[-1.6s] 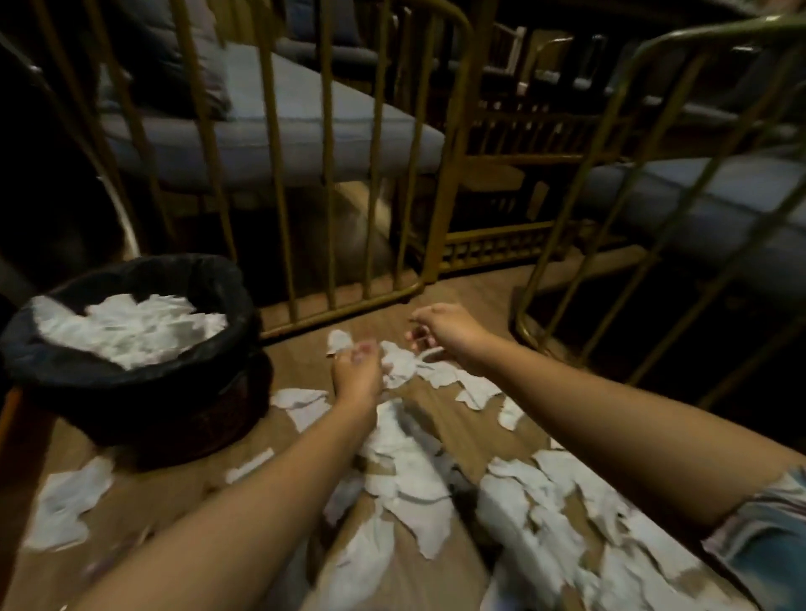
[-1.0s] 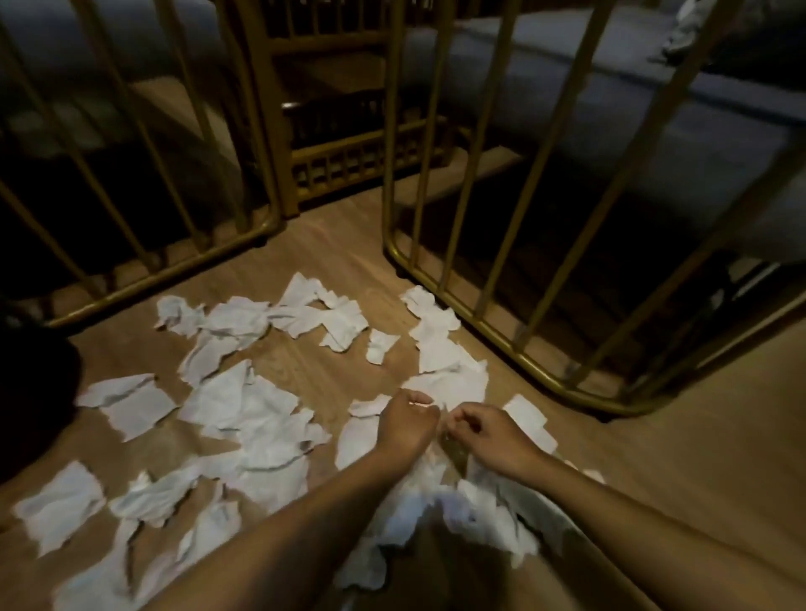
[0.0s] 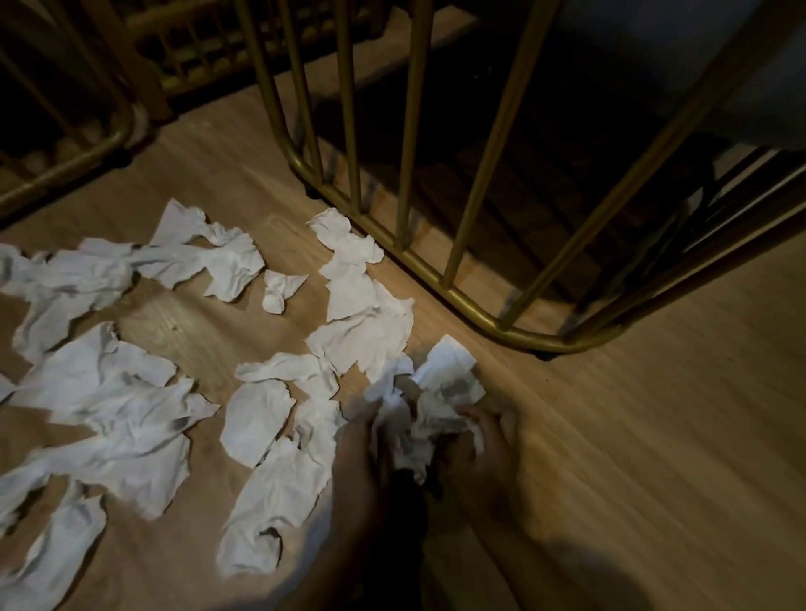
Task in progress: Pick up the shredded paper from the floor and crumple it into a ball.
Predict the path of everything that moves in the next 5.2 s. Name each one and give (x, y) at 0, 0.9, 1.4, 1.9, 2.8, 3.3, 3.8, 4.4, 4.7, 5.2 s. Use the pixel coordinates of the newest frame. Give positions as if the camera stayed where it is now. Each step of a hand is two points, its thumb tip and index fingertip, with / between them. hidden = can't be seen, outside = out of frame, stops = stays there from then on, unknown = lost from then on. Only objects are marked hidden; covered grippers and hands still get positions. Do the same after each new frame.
white paper wad: (441, 409) (436, 433) (456, 438) (398, 437) (311, 417) (353, 432) (299, 365) (317, 389) (297, 367) outside
white paper wad with yellow wrapper: (287, 472) (287, 472) (338, 400) (322, 390) (286, 488) (185, 517) (159, 502) (233, 401) (212, 383) outside
left hand: (397, 424)/(387, 397) (416, 429)/(414, 395) (350, 391)/(343, 370) (345, 372)/(327, 361) (300, 495)/(287, 488) (172, 521)/(168, 481) (88, 496)/(92, 469) (221, 405)/(224, 398) (210, 395)/(196, 374) outside
right hand: (465, 426)/(457, 407) (410, 428)/(447, 394) (433, 427)/(443, 418) (382, 440)/(379, 411) (288, 433)/(303, 396) (352, 424)/(351, 430) (259, 374)/(283, 338) (305, 399)/(300, 381) (275, 368)/(266, 345) outside

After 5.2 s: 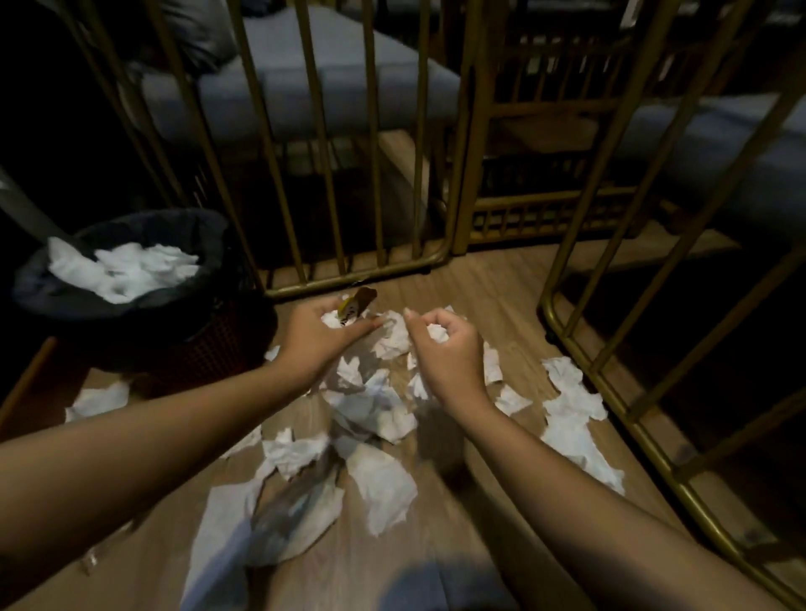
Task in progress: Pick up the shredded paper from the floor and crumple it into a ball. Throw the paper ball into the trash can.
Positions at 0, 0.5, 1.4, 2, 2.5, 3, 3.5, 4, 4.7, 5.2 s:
white paper wad: (436, 333) (227, 266) (177, 256) stops
white paper wad with yellow wrapper: (343, 315) (158, 270) (127, 266) stops
clear and purple plastic wrapper: (124, 486) (124, 486) (124, 486) (124, 486) (140, 517) (116, 527) (217, 431) (230, 457) (226, 469) (222, 479)
white paper wad: (283, 523) (283, 523) (283, 523) (283, 523) (243, 543) (264, 535) (286, 526) (297, 517) (316, 475) (361, 475)
left hand: (383, 321)/(372, 314) (113, 208)/(134, 242) (52, 258)/(47, 231) (97, 452)/(96, 442) (159, 515)/(152, 522) (136, 512)/(147, 502) (239, 425)/(221, 397) (245, 451)/(228, 459) (274, 468)/(285, 431) (234, 484)/(233, 475)
right hand: (410, 310)/(415, 342) (210, 211)/(232, 242) (166, 230)/(157, 231) (126, 420)/(130, 429) (159, 573)/(172, 546) unknown

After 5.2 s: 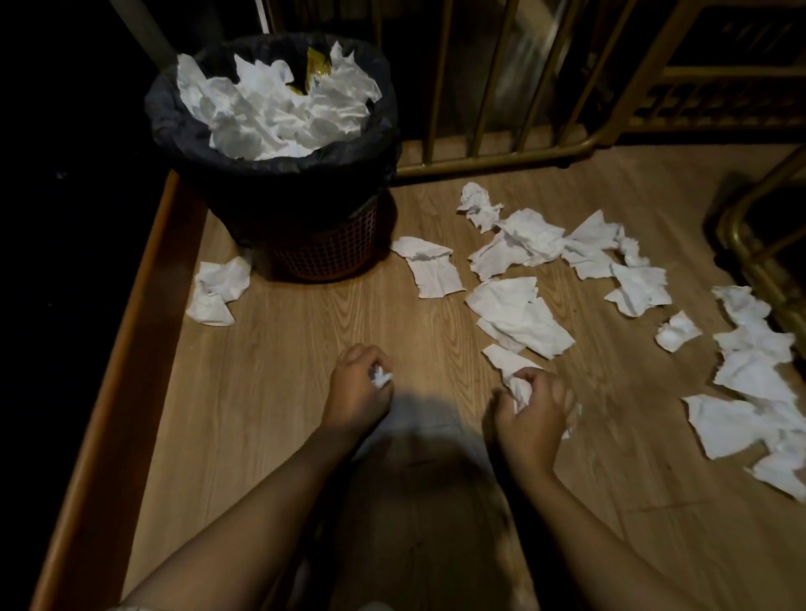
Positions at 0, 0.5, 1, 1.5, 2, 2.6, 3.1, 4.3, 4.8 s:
clear and purple plastic wrapper: (378, 375) (324, 377) (245, 304) (246, 308) (61, 115) (234, 57) (293, 92) stops
white paper wad: (518, 388) (426, 401) (354, 294) (323, 226) (323, 163) (323, 95) (352, 84) stops
white paper wad: (752, 384) (752, 384) (752, 384) (752, 384) (752, 384) (752, 384) (752, 384) (752, 384) (713, 406)
left hand: (387, 381)/(390, 373) (344, 372)/(335, 349) (257, 314)/(256, 298) (256, 319)/(237, 294) (105, 72)/(106, 99) (279, 35)/(224, 36) outside (704, 336)/(712, 340) unknown
right hand: (502, 393)/(516, 376) (431, 413)/(434, 403) (352, 306)/(337, 268) (279, 201)/(300, 230) outside/(261, 15) (332, 78)/(312, 47) (452, 107)/(417, 73) (760, 326)/(741, 326) unknown

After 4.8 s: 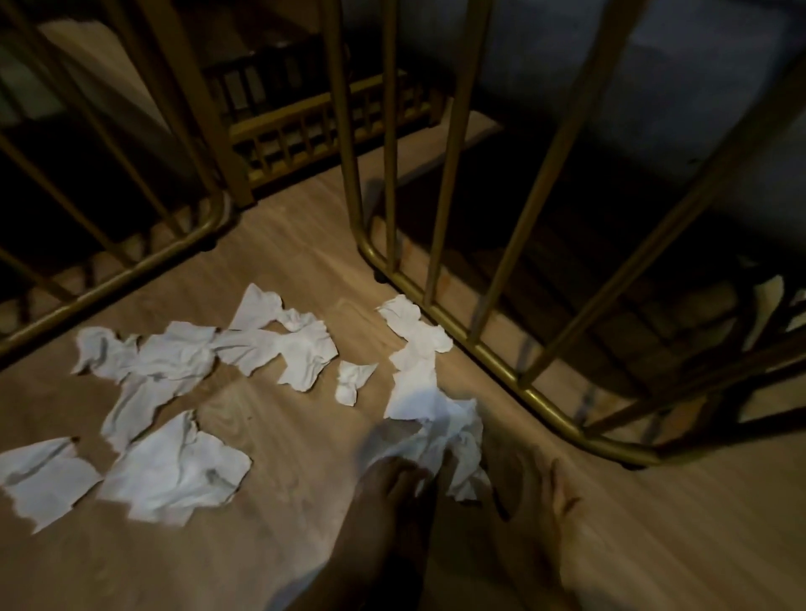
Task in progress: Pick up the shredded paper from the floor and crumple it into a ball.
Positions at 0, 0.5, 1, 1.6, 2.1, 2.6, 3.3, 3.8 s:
white paper wad: (421, 438) (389, 476) (404, 396) (407, 394) (413, 364) (392, 443) (205, 466) (237, 511)

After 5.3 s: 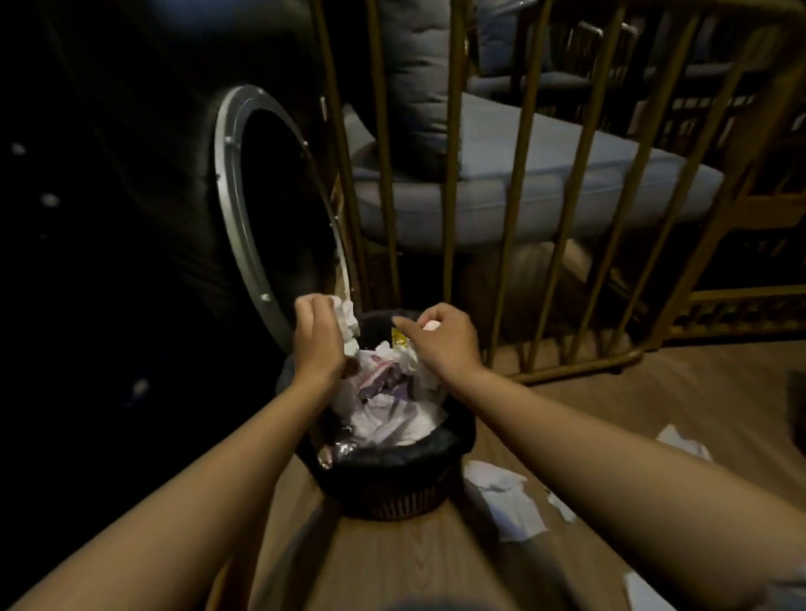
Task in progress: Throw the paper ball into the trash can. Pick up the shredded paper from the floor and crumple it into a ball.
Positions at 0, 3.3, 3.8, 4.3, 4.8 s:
white paper wad: (346, 328) (369, 355) stops
white paper wad: hidden (596, 485) (548, 488) (530, 473) (556, 424)
left hand: (321, 293)/(333, 301) (587, 503)/(583, 453) (542, 491)/(536, 498) (574, 474)/(545, 466) (559, 425)/(551, 402)
right hand: (395, 314)/(415, 328) (683, 496)/(678, 466) (659, 472)/(649, 464) (620, 545)/(610, 521) (619, 437)/(624, 448)

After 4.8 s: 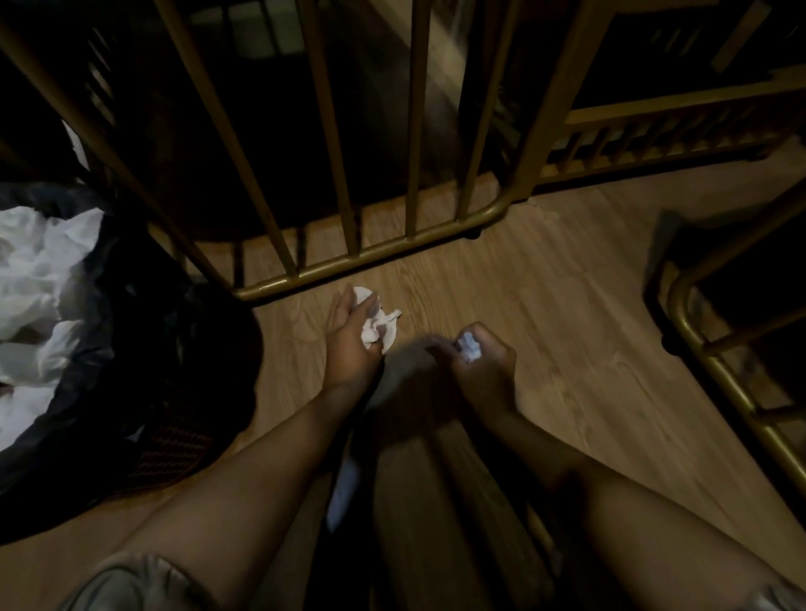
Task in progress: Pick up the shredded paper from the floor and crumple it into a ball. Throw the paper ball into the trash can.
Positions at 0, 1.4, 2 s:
white paper wad: (377, 324) outside outside
left hand: (381, 324)/(374, 295) outside outside
right hand: (445, 335)/(450, 348) outside outside

